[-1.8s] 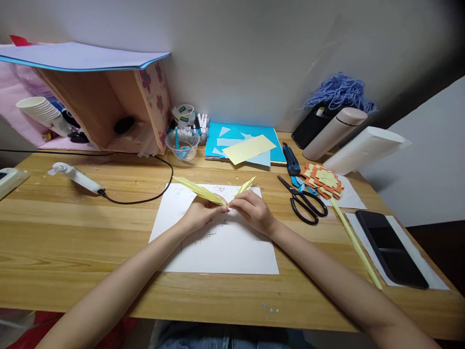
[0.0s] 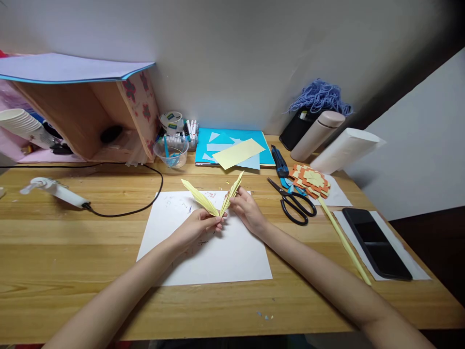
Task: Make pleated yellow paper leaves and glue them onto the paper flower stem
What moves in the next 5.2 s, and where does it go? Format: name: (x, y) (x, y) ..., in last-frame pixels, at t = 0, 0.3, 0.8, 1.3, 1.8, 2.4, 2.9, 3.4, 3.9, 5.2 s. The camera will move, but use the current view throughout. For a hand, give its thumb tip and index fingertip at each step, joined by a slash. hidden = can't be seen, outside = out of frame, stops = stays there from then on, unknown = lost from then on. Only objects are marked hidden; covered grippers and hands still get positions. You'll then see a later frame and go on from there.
left hand: (226, 219)/(228, 218) (227, 222)/(228, 222) (226, 222)/(228, 219) (225, 221)/(228, 218) (225, 220)/(226, 219) (223, 220)/(226, 218) (225, 222)/(226, 220) (224, 222)/(226, 219) (226, 220)/(224, 216) (215, 205)/(213, 208)
right hand: (230, 197)/(229, 192) (231, 195)/(229, 191) (231, 194)/(226, 189) (231, 193)/(232, 191) (233, 194)/(233, 187) (238, 190)/(237, 188) (238, 194)/(236, 190) (235, 194)/(234, 189) (233, 193)/(231, 192) (217, 211)/(217, 206)

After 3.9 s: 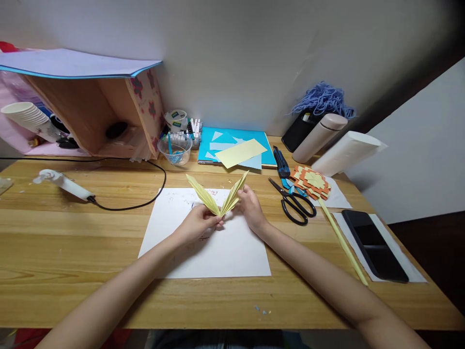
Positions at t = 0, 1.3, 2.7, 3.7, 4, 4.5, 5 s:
pleated yellow paper leaves: (221, 212) (220, 200) (219, 202) (223, 199) (223, 200) (222, 202) (222, 196)
left hand: (228, 217)/(226, 213) (217, 202)/(215, 205) (212, 197)/(210, 197) (206, 192)/(207, 196) (205, 191)/(204, 199) (199, 186)/(200, 189) (223, 201)/(223, 200)
right hand: (235, 191)/(233, 190) (219, 208)/(219, 203) (220, 206)/(222, 200) (224, 201)/(227, 199) (224, 201)/(228, 199) (221, 205)/(225, 201) (225, 200)/(226, 197)

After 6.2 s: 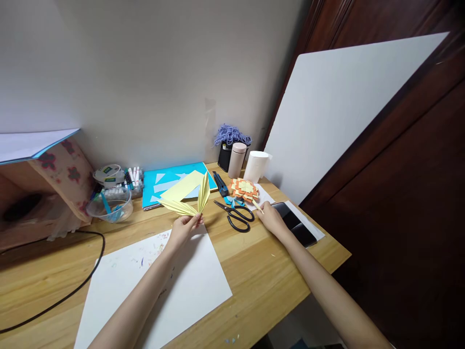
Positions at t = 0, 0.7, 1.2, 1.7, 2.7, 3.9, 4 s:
pleated yellow paper leaves: (198, 209) (166, 178) (109, 194) (108, 195) (108, 197) (116, 196) (116, 196)
orange and yellow paper flower with stem: (248, 195) (142, 186) (150, 181) (150, 183) (155, 182) stops
left hand: (201, 214)/(203, 216) (161, 201)/(163, 201) (150, 199)/(156, 196) (150, 201)/(155, 195) (152, 201)/(153, 203) (152, 200)/(157, 198) (152, 199)/(157, 197)
right hand: (259, 211)/(259, 209) (156, 218)/(159, 216) (154, 212)/(158, 211) (156, 213)/(158, 211) (159, 212)/(162, 210) stops

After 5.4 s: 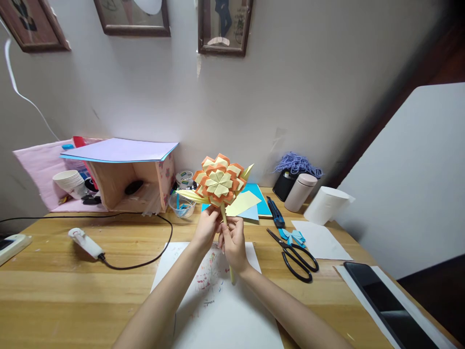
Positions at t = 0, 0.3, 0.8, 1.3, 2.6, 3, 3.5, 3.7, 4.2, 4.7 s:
pleated yellow paper leaves: (201, 199) (202, 199) (201, 199) (202, 198) (193, 189) (193, 190) (194, 190) (194, 190) (210, 201) (199, 236)
orange and yellow paper flower with stem: (220, 195) (221, 195) (223, 195) (223, 195) (221, 195) (221, 196) (222, 195) (222, 195) (254, 178) (247, 224)
left hand: (225, 207)/(223, 209) (225, 207)/(224, 210) (224, 208)/(227, 208) (224, 207)/(227, 207) (224, 206)/(226, 207) (224, 206)/(226, 207) (224, 208)/(227, 207) (224, 209)/(228, 207) (214, 203)/(214, 208) (202, 239)/(206, 243)
right hand: (224, 223)/(225, 222) (225, 222)/(225, 221) (226, 221)/(226, 221) (226, 222)/(226, 221) (225, 223)/(226, 223) (225, 223)/(225, 222) (225, 223)/(226, 222) (226, 222)/(226, 221) (248, 209)/(251, 209) (253, 245)/(255, 241)

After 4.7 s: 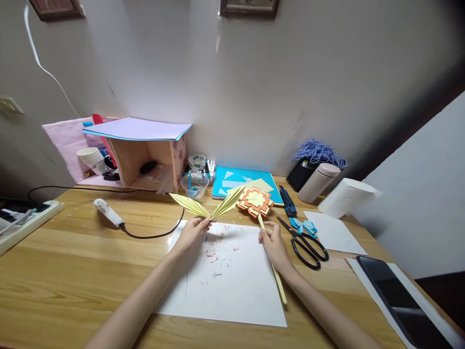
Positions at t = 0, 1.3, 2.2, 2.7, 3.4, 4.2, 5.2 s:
pleated yellow paper leaves: (210, 215) (219, 232) (222, 236) (224, 235) (224, 235) (222, 231) (224, 228)
left hand: (213, 218)/(216, 222) (224, 234)/(220, 244) (226, 240)/(223, 251) (224, 239)/(223, 250) (224, 245)/(223, 251) (223, 238)/(223, 245) (224, 232)/(225, 240)
right hand: (262, 229)/(264, 226) (227, 228)/(227, 232) (225, 231)/(224, 235) (224, 241)/(219, 245) (224, 238)/(227, 247) (224, 236)/(222, 241) (227, 228)/(226, 231)

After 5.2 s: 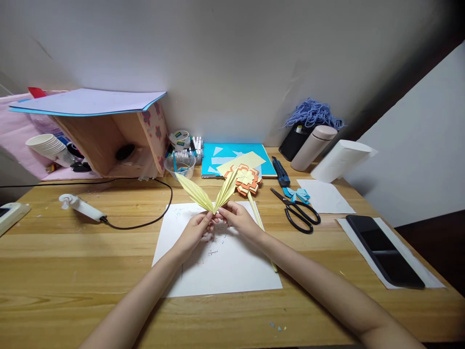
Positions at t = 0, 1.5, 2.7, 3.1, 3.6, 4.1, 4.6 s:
pleated yellow paper leaves: (214, 208) (198, 213) stops
orange and yellow paper flower with stem: (247, 186) (209, 165) outside outside outside outside outside
white hot glue gun: (81, 207) (81, 207) (85, 196) (41, 221) (42, 220) (48, 218) (50, 216)
left hand: (214, 212)/(218, 220) (218, 232)/(224, 244) (22, 264)/(53, 260) (20, 268)/(56, 259) (28, 266)/(59, 258) stops
right hand: (218, 208)/(217, 211) (207, 206)/(204, 210) (83, 212)/(89, 213) (49, 242)/(70, 246) (49, 241)/(72, 246) (53, 239)/(79, 242) (54, 238)/(81, 240)

